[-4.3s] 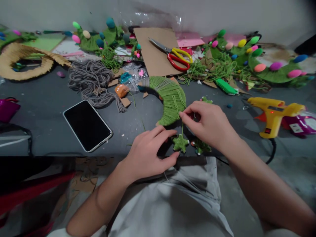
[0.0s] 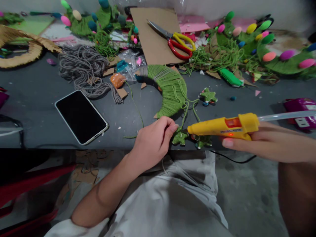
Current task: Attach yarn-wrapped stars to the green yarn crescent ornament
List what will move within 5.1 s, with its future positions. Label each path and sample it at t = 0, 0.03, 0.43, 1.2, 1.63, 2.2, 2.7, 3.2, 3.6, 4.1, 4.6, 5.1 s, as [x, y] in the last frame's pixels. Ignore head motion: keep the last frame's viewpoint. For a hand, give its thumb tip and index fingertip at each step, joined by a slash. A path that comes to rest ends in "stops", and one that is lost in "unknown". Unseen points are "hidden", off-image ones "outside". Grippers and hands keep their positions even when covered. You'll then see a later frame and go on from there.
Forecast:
yellow hot glue gun: [232, 126] [232, 126] [231, 123] [269, 108] [284, 102] [284, 104] [280, 103] stops
left hand: [174, 126]/[171, 132] [174, 126]/[172, 132] [174, 126]/[172, 131] [174, 127]/[172, 133] [175, 131]/[173, 134] [174, 129]/[172, 133] [172, 127]/[171, 131] [178, 130]/[174, 133] [183, 141]/[180, 140] [178, 147]/[181, 145] [184, 150]/[188, 143] [182, 149]/[186, 141]
right hand: [232, 145]/[236, 147] [232, 145]/[235, 148] [220, 141]/[232, 146] unknown

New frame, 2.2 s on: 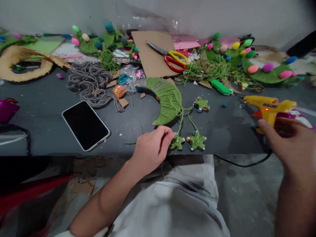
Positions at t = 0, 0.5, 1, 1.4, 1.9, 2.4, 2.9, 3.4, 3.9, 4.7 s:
yellow hot glue gun: [269, 110] [253, 111] stops
left hand: [171, 135]/[169, 138] [169, 133]/[168, 137] [174, 136]/[171, 139] [180, 146]/[177, 145] [175, 152]/[177, 150] [180, 155]/[184, 147] [179, 153]/[182, 146] [176, 151]/[179, 143] [179, 150]/[181, 133] [180, 151]/[181, 139]
right hand: [260, 125]/[269, 123] [197, 124]/[199, 130] [177, 117]/[181, 119] [178, 126]/[181, 125] [176, 125]/[180, 126] [173, 124]/[180, 125] stops

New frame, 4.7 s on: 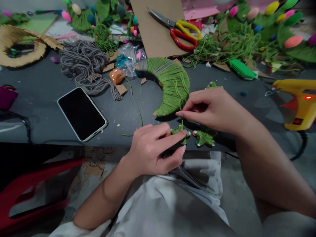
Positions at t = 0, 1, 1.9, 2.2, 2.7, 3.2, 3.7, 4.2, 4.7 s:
left hand: [183, 146]/[186, 132] [181, 145]/[184, 126] [174, 144]/[180, 135] stops
right hand: [176, 116]/[185, 118] [178, 115]/[185, 118] [190, 119]/[193, 118] [201, 137]/[188, 137] [197, 139]/[182, 136] [198, 136]/[182, 130] [197, 136]/[182, 132] [197, 137]/[182, 134] [198, 139]/[183, 138]

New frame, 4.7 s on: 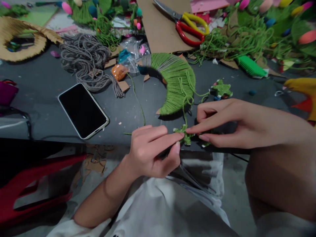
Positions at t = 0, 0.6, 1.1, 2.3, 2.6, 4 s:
left hand: [177, 145]/[184, 137] [177, 145]/[183, 137] [176, 145]/[183, 136] [175, 142]/[179, 145] stops
right hand: [204, 141]/[188, 139] [203, 145]/[187, 142] [206, 148]/[187, 143] [206, 140]/[200, 140] [203, 144]/[187, 141] [203, 104]/[212, 113]

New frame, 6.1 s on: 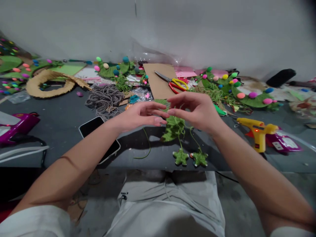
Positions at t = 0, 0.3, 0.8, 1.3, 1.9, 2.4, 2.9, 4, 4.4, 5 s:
yellow hot glue gun: [259, 131] [259, 131] [259, 131] [259, 131] [259, 131] [259, 131] [259, 131] [254, 126] [240, 125] [237, 124]
green yarn star with pom-poms: [201, 123] [201, 123] [201, 123] [201, 123] [200, 121] [198, 122] [208, 120] stops
left hand: [162, 121]/[166, 109] [160, 116]/[164, 111] [160, 118]/[162, 117] [160, 114]/[156, 120] [160, 114]/[156, 120] [160, 116]/[157, 122] [162, 116]/[162, 118] [195, 110]/[196, 111] [179, 114]/[183, 113] [177, 116]/[180, 114]
right hand: [167, 112]/[168, 105] [159, 116]/[155, 110] [199, 129]/[193, 116] [198, 130]/[195, 124] [203, 126]/[199, 115] [201, 117]/[199, 116] [210, 113]/[208, 112] [244, 130]/[251, 140] [237, 126]/[240, 141] [234, 126]/[239, 141]

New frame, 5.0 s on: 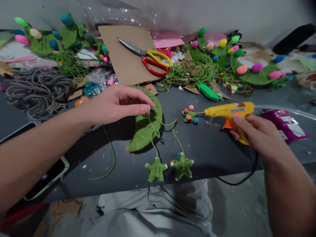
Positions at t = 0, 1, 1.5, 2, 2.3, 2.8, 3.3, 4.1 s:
yellow hot glue gun: [235, 115] [238, 115] [237, 114] [238, 115] [243, 114] [245, 117] [242, 118] [265, 133]
right hand: [231, 117]/[234, 134] [233, 116]/[237, 135] [234, 114]/[237, 135] [234, 116]/[237, 137] [239, 115]/[240, 135] [241, 117]/[243, 139] [238, 118]/[242, 140] [245, 141]/[244, 143]

